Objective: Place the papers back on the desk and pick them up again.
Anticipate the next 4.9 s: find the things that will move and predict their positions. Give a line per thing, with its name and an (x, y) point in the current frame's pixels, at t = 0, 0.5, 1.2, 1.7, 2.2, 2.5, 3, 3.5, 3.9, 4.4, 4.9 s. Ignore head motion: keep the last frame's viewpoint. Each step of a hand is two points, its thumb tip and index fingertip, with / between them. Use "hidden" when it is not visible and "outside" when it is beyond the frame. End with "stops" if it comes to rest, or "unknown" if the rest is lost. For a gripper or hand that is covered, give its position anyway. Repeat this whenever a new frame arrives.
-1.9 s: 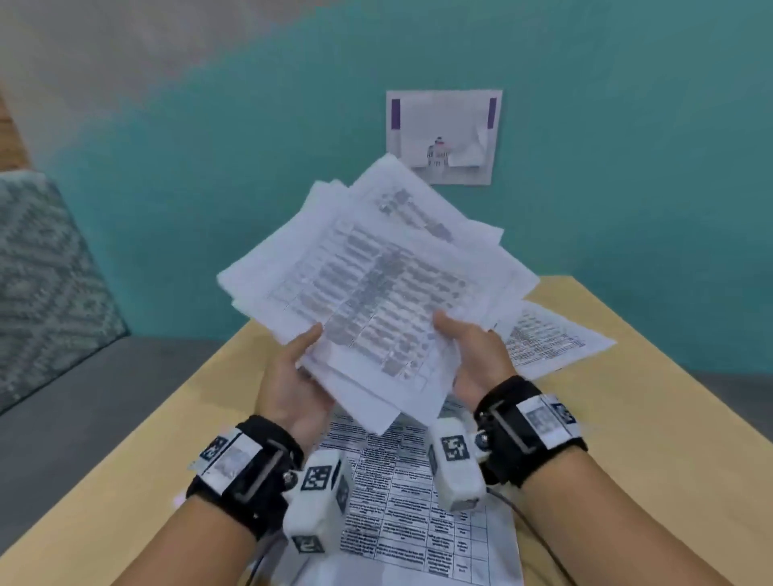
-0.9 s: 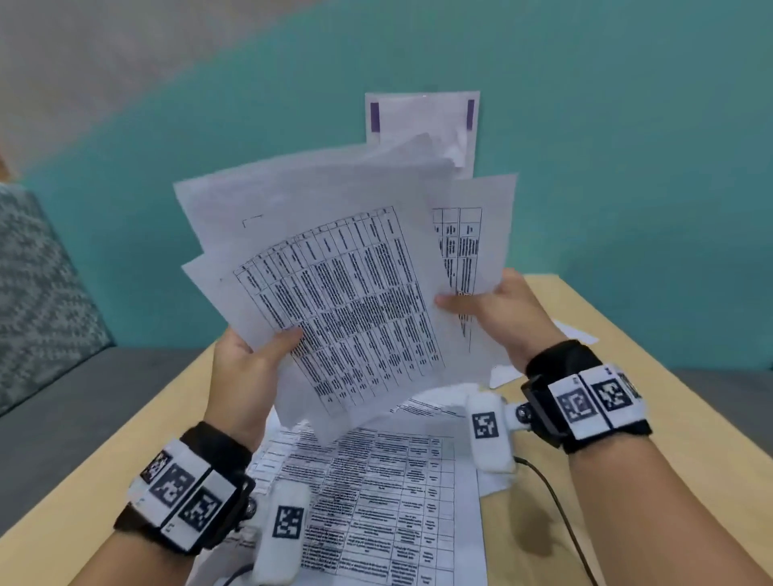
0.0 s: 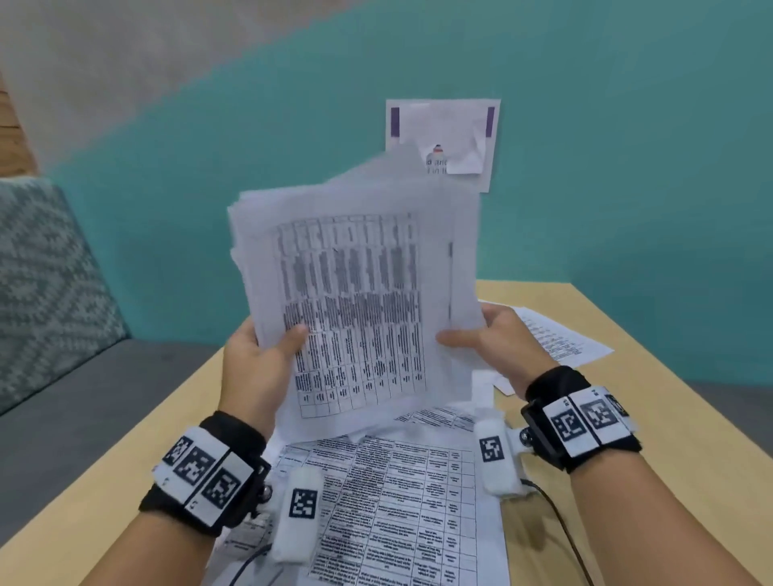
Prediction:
stack of printed papers: (359, 304) (324, 286) (388, 302) (371, 339) (373, 347) (374, 350) (373, 346) (375, 348) (376, 347) (387, 290) (298, 308)
left hand: (302, 323)/(296, 307) (300, 332)/(299, 322) (299, 334)/(291, 311) (290, 323)/(285, 297) (288, 330)/(284, 302) (287, 330)/(284, 304) (282, 325)/(247, 235) (273, 332)/(278, 265) (295, 353)/(294, 317) (316, 324)/(313, 328) (298, 334)/(285, 283)
right hand: (441, 339)/(438, 320) (391, 333)/(394, 328) (461, 318)/(461, 299) (461, 295)/(474, 255) (481, 272)/(486, 280) (487, 261)/(489, 271) (450, 327)/(448, 313) (460, 321)/(458, 301) (466, 337)/(454, 316) (450, 318)/(469, 303) (426, 286)/(471, 269)

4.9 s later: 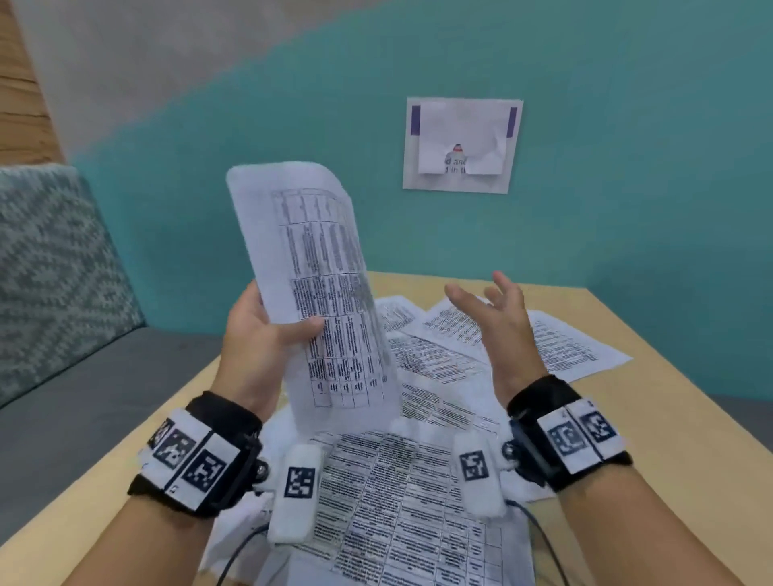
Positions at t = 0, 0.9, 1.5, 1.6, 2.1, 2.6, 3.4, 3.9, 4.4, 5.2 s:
stack of printed papers: (320, 302) (375, 321) (293, 327) (293, 328) (297, 332) (285, 330) (286, 332) (307, 344) (345, 384) (383, 396)
bunch of loose printed sheets: (393, 495) (393, 495) (393, 495) (393, 495) (372, 479) (386, 448) (504, 369) (581, 300) (445, 330) hidden
left hand: (319, 328)/(308, 277) (325, 341)/(322, 305) (276, 364)/(258, 366) (273, 366)/(249, 369) (276, 373)/(251, 361) (273, 366)/(259, 364) (279, 368)/(261, 369) (284, 373)/(266, 346) (327, 361)/(329, 346) (327, 408)/(325, 379)
right hand: (448, 285)/(492, 270) (436, 334)/(426, 311) (487, 406)/(515, 414) (475, 421)/(508, 412) (449, 437)/(480, 424) (467, 381)/(495, 394) (630, 374)/(645, 379) (670, 368)/(681, 379) (521, 350)/(537, 364) (462, 420)/(468, 422)

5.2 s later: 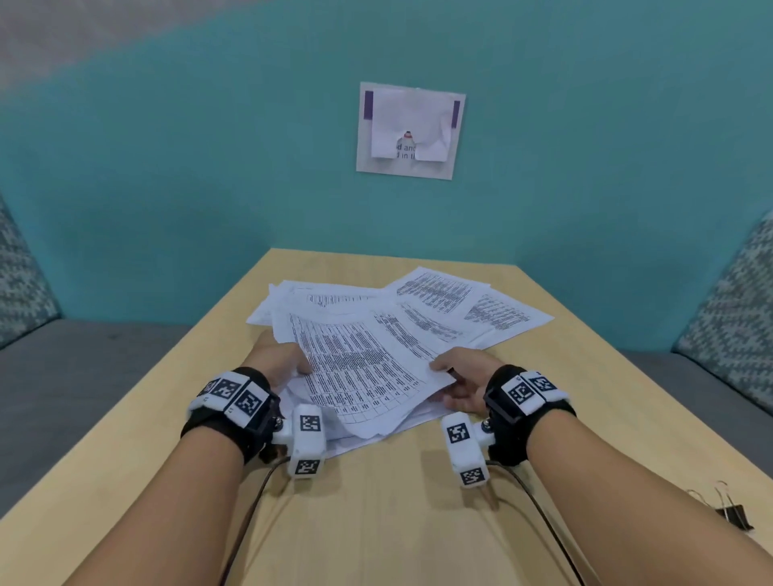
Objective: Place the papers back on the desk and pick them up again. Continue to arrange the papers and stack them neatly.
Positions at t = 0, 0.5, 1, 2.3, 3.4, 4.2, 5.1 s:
stack of printed papers: (362, 356) (358, 284) (358, 285) (364, 288) (333, 260) (374, 281) (389, 285)
left hand: (312, 370)/(304, 347) (295, 327)/(292, 295) (293, 309)/(283, 280) (312, 313)/(305, 288) (316, 303)/(315, 303) (309, 313)/(302, 287) (317, 304)/(307, 276)
right hand: (433, 369)/(436, 372) (497, 287)/(523, 309) (461, 302)/(459, 291) (444, 302)/(439, 285) (387, 302)/(383, 304) (440, 285)/(438, 266) (454, 286)/(455, 262)

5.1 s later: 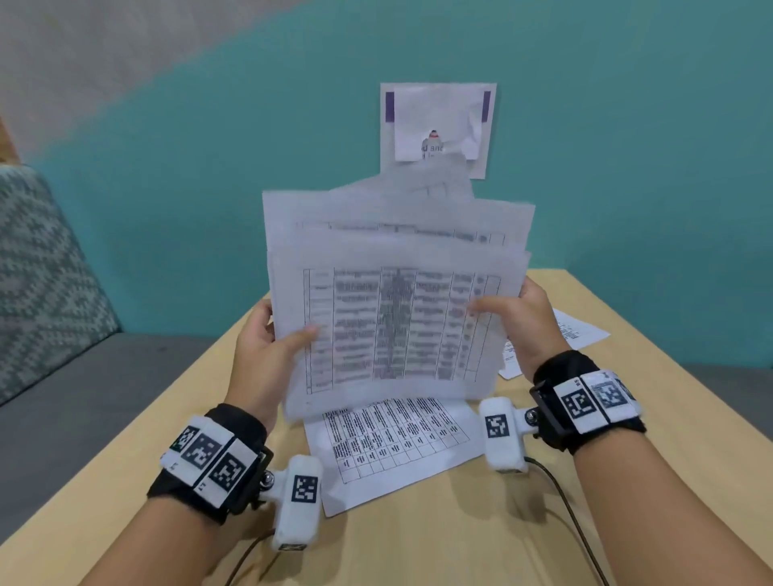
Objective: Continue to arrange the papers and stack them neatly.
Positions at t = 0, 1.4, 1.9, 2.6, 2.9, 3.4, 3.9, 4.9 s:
stack of printed papers: (394, 308) (336, 332) (270, 307) (387, 307) (409, 312) (367, 307) (262, 296) (278, 304)
bunch of loose printed sheets: (389, 441) (389, 441) (389, 441) (389, 441) (389, 441) (389, 441) (389, 441) (318, 407)
single printed sheet: (417, 178) (518, 214) (433, 262) hidden hidden hidden hidden hidden
left hand: (312, 332)/(302, 300) (277, 350)/(269, 315) (259, 342)/(237, 319) (303, 333)/(315, 319) (277, 296)/(314, 320) (320, 343)/(317, 317) (265, 339)/(254, 341) (268, 349)/(258, 342)
right hand: (472, 307)/(473, 278) (575, 229)/(587, 219) (501, 264)/(517, 259) (443, 308)/(469, 312) (470, 288)/(468, 267) (445, 309)/(439, 294) (438, 347)/(437, 353) (396, 359)/(414, 352)

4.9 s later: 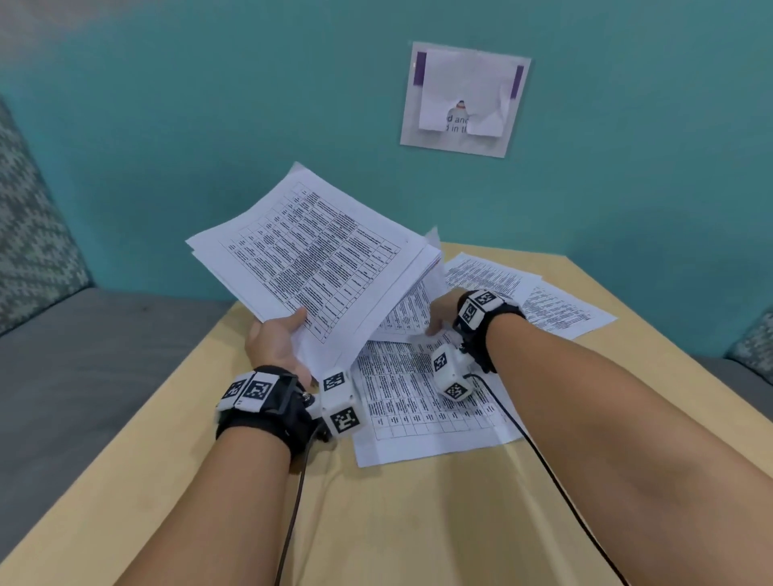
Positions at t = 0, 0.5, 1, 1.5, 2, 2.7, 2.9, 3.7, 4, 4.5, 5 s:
stack of printed papers: (316, 266) (336, 282) (351, 297) (331, 285) (334, 286) (339, 292) (327, 286) (337, 296) (337, 295) (363, 299) (383, 313)
bunch of loose printed sheets: (417, 369) (513, 343) (519, 337) (547, 376) (594, 383) (514, 364) (511, 373) (478, 377) (476, 380) (611, 257) (675, 152)
left hand: (310, 311)/(290, 304) (325, 337)/(311, 324) (338, 345)/(313, 333) (322, 338)/(311, 322) (332, 338)/(318, 325) (327, 337)/(311, 324) (325, 334)/(306, 325) (328, 334)/(302, 319) (327, 337)/(306, 323) (340, 340)/(330, 324) (346, 342)/(338, 325)
right hand: (430, 330)/(444, 324) (516, 317)/(524, 311) (516, 322)/(518, 330) (522, 337)/(531, 345) (592, 336)/(594, 347) (495, 349)/(518, 340) (511, 359)/(530, 345) (471, 326)/(484, 321) (464, 330)/(488, 322) (600, 261)/(642, 278) (628, 188)/(632, 208)

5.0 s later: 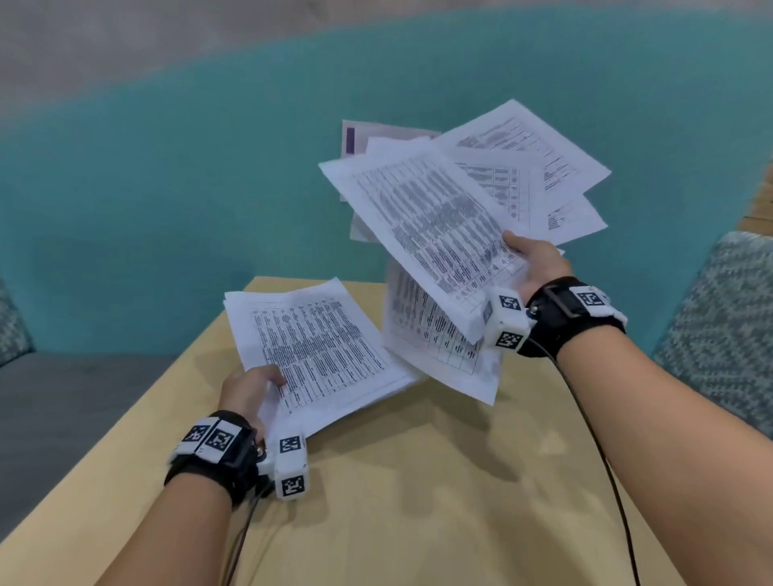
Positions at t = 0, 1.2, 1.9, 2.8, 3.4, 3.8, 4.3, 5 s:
stack of printed papers: (316, 353) (352, 350) (382, 277) (400, 284) (404, 281) (411, 276) (413, 271) (402, 266)
left hand: (282, 382)/(277, 367) (295, 347)/(310, 347) (309, 280)/(314, 273) (317, 257)/(322, 260) (294, 288)/(294, 291) (297, 310)/(310, 316) (354, 273)/(359, 270) (333, 284)/(331, 267)
right hand: (490, 240)/(504, 253) (413, 346)/(399, 346) (435, 287)/(440, 288) (437, 312)/(444, 304) (443, 303)/(449, 296) (449, 294)/(455, 291) (452, 290)/(455, 285) (435, 303)/(440, 289)

